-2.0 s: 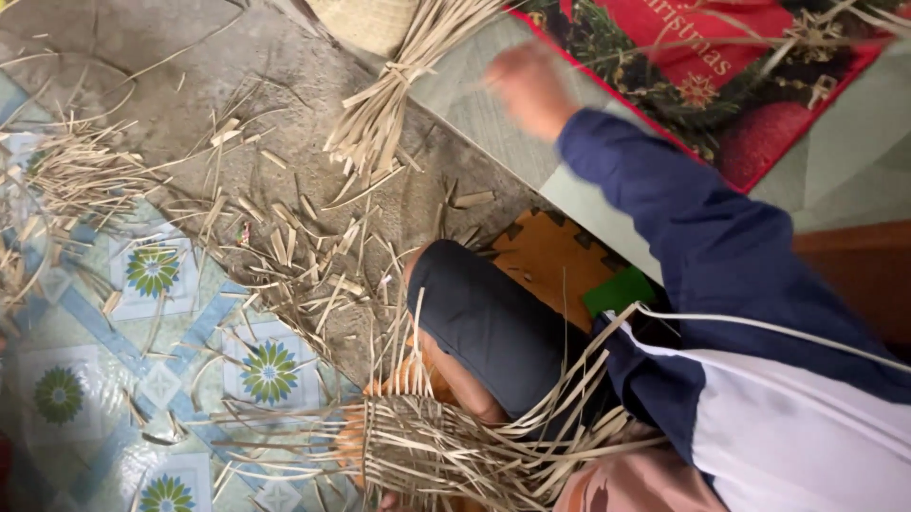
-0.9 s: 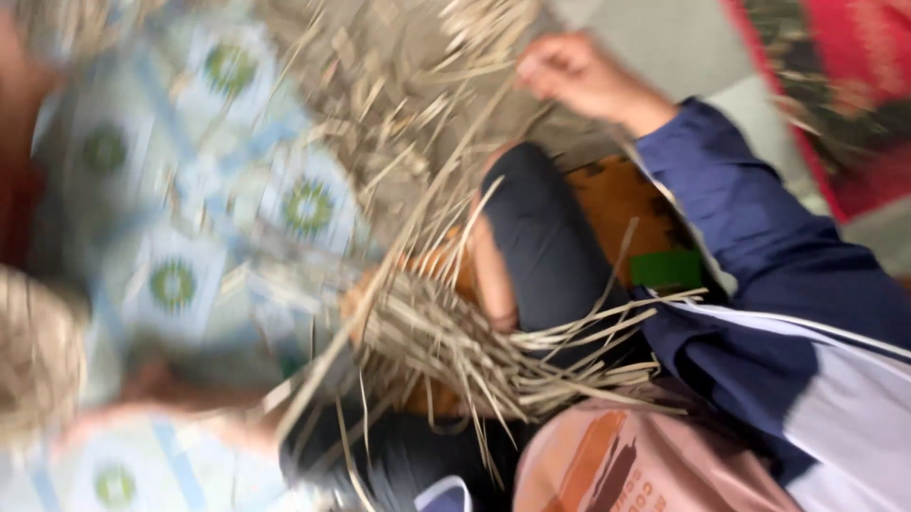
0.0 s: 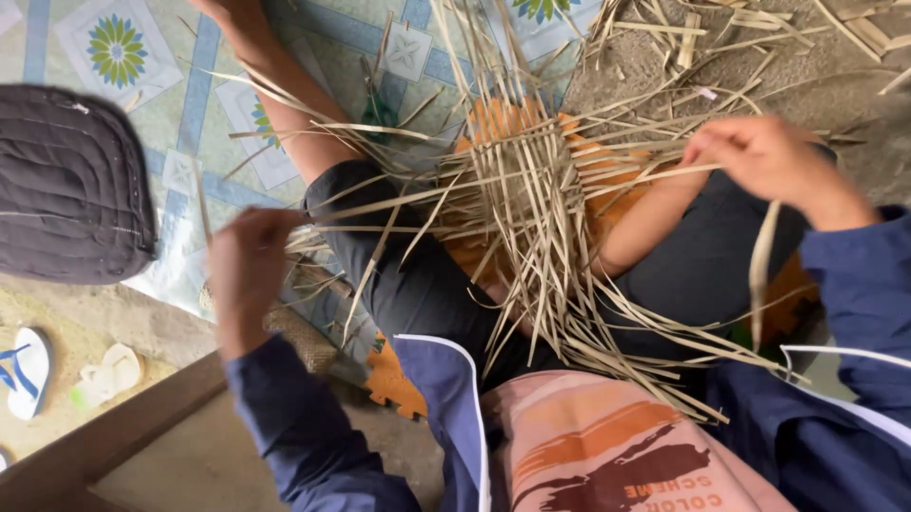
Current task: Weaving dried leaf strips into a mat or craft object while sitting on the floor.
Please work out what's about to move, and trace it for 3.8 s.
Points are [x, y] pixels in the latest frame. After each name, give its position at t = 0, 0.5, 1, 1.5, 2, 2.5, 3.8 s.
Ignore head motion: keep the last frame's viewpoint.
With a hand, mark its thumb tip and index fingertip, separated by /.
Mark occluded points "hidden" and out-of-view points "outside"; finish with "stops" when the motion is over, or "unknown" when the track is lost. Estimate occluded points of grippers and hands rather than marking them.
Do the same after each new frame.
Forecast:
long dried leaf strip: [498, 213] [519, 103] [548, 102] [506, 126] [522, 131] [537, 116] [530, 134]
partly woven leaf mat: [530, 192] [530, 192] [530, 192] [546, 203] [549, 193] stops
left hand: [300, 223]/[302, 217] [315, 124]/[297, 131] [433, 118]/[426, 119] [468, 125]/[464, 130] [495, 147]/[496, 157] [493, 139]/[490, 138] [502, 143]/[496, 144]
right hand: [700, 144]/[687, 157] [794, 51]/[794, 69] outside/[800, 12] [552, 115]/[545, 115] [549, 116]/[550, 120] [609, 85]/[601, 75] [558, 120]/[558, 115]

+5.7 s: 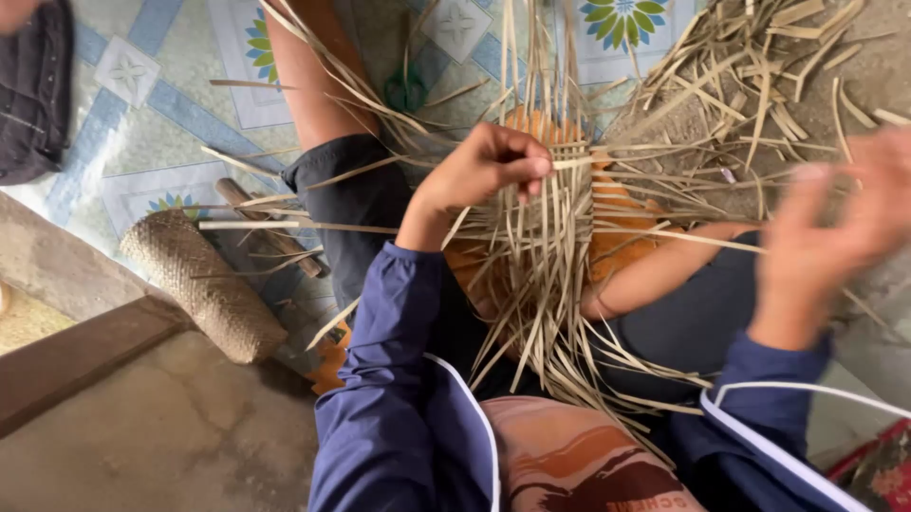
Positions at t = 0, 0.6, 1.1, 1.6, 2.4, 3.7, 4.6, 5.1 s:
long dried leaf strip: [669, 159] [642, 181] [642, 193] [632, 195] [627, 194] [571, 155] [817, 162] [844, 179]
left hand: [548, 170]/[549, 176] [547, 130]/[574, 139] [602, 154]/[612, 156] [598, 152]/[608, 151] [570, 152]/[577, 143] [585, 201]/[588, 202] [494, 266]/[491, 268] [510, 291]/[499, 288]
right hand: [796, 168]/[831, 165] [654, 185]/[641, 198] [643, 192]/[629, 200] [637, 193]/[625, 204] [645, 198]/[639, 198] [591, 175]/[574, 163] outside outside

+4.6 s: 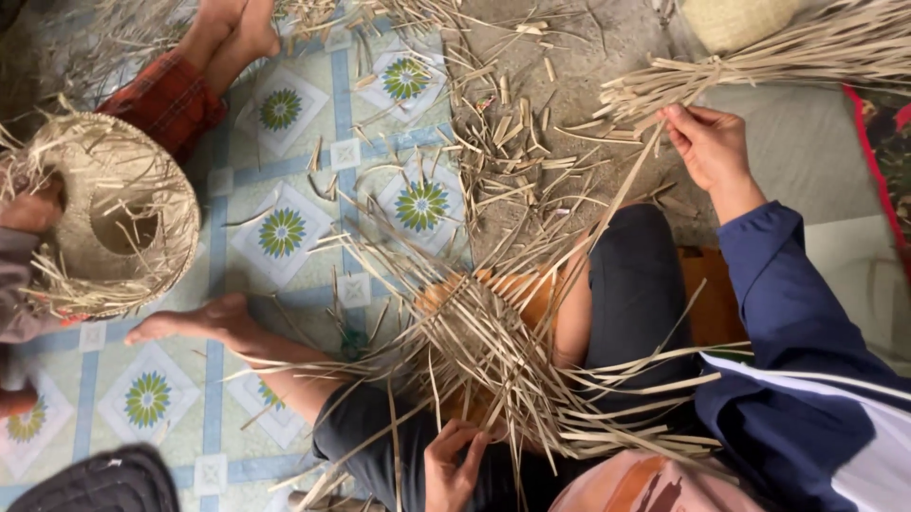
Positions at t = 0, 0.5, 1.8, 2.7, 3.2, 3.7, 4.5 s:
long dried leaf strip: [619, 192] [644, 187] [545, 272] [364, 392] [436, 344] [395, 323] [436, 337]
partly woven leaf mat: [477, 334] [477, 334] [477, 334] [477, 334] [477, 334] [477, 334] [464, 356]
left hand: [487, 438]/[490, 439] [510, 449]/[503, 452] [404, 438]/[409, 430] [279, 455]/[289, 431] [393, 378]/[406, 360] [424, 309]/[425, 308] [447, 319]/[445, 317]
right hand: [675, 111]/[671, 106] [691, 96]/[689, 92] [700, 99]/[698, 95] [522, 231]/[452, 253] [588, 139]/[584, 157] unknown

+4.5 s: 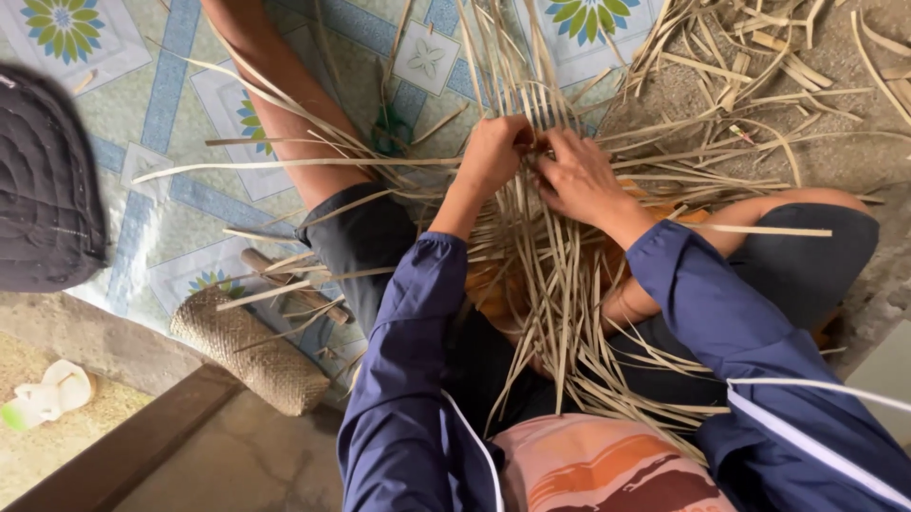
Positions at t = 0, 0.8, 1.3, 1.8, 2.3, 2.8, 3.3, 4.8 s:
long dried leaf strip: [505, 159] [504, 145] [508, 147] [515, 147] [514, 150] [516, 153] [522, 159] [522, 149]
partly woven leaf mat: [538, 202] [548, 186] [545, 191] [544, 192] [543, 195] [549, 199] [551, 207] [551, 194]
left hand: [530, 147]/[529, 143] [516, 142]/[519, 142] [534, 144]/[532, 138] [524, 136]/[527, 129] [527, 141]/[523, 139] [534, 153]/[536, 150] [543, 182]/[546, 165] [549, 168]/[553, 158]
right hand: [539, 180]/[543, 168] [857, 196]/[835, 193] [551, 143]/[544, 134] [549, 147]/[544, 137] [545, 154]/[543, 143] [544, 142]/[542, 136] [537, 125]/[541, 119] [543, 128]/[553, 127]

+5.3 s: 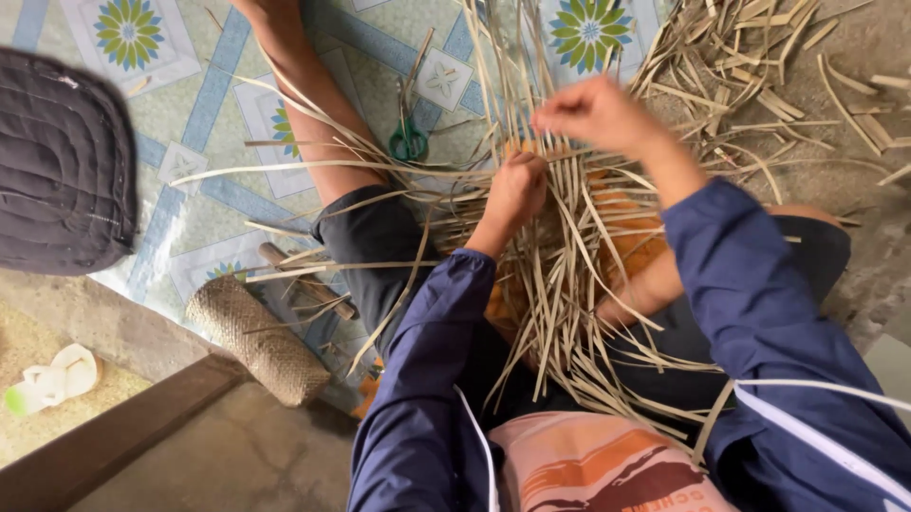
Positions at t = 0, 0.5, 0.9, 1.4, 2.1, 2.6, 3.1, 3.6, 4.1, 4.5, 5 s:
left hand: [541, 176]/[544, 174] [547, 162]/[550, 158] [547, 159]/[547, 159] [543, 156]/[543, 154] [548, 199]/[552, 174] [557, 167]/[558, 159] [559, 151]/[553, 154] [555, 158]/[552, 157] [562, 195]/[565, 187] [564, 173]/[570, 168] [560, 162]/[562, 161]
right hand: [551, 123]/[543, 114] [545, 143]/[545, 134] [555, 161]/[551, 152] [555, 166]/[553, 155] [558, 47]/[553, 65] [555, 135]/[552, 131] [567, 167]/[561, 150] [566, 153]/[560, 146] [559, 114]/[561, 119] [556, 143]/[562, 135] [570, 163]/[568, 151]

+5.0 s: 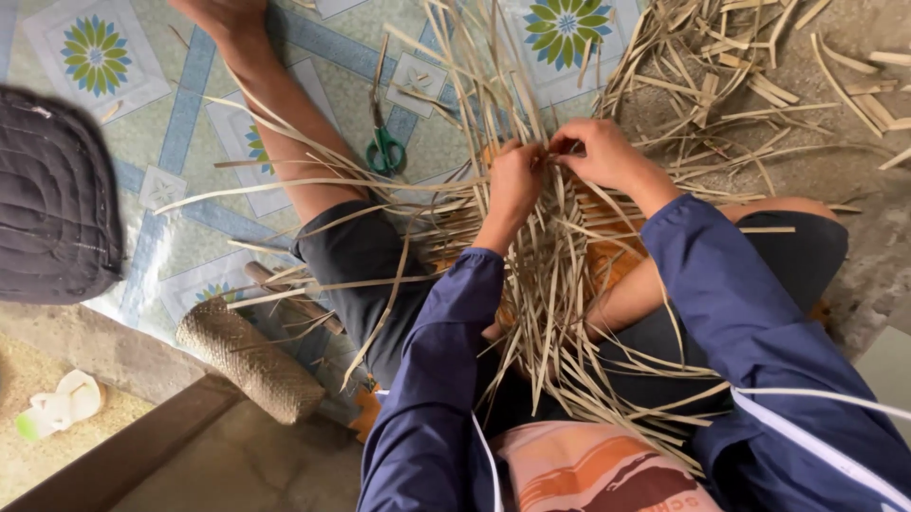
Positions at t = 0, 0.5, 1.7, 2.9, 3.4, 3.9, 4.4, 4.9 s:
left hand: [543, 161]/[545, 160] [548, 163]/[543, 161] [558, 158]/[555, 151] [554, 157]/[549, 154] [563, 183]/[563, 184] [554, 148]/[550, 135] [562, 161]/[558, 157] [583, 208]/[579, 203]
right hand: [553, 162]/[550, 150] [555, 156]/[555, 148] [574, 149]/[568, 144] [560, 156]/[561, 148] [565, 155]/[568, 131] [563, 164]/[568, 133] [565, 163]/[563, 141] [561, 159]/[564, 148]

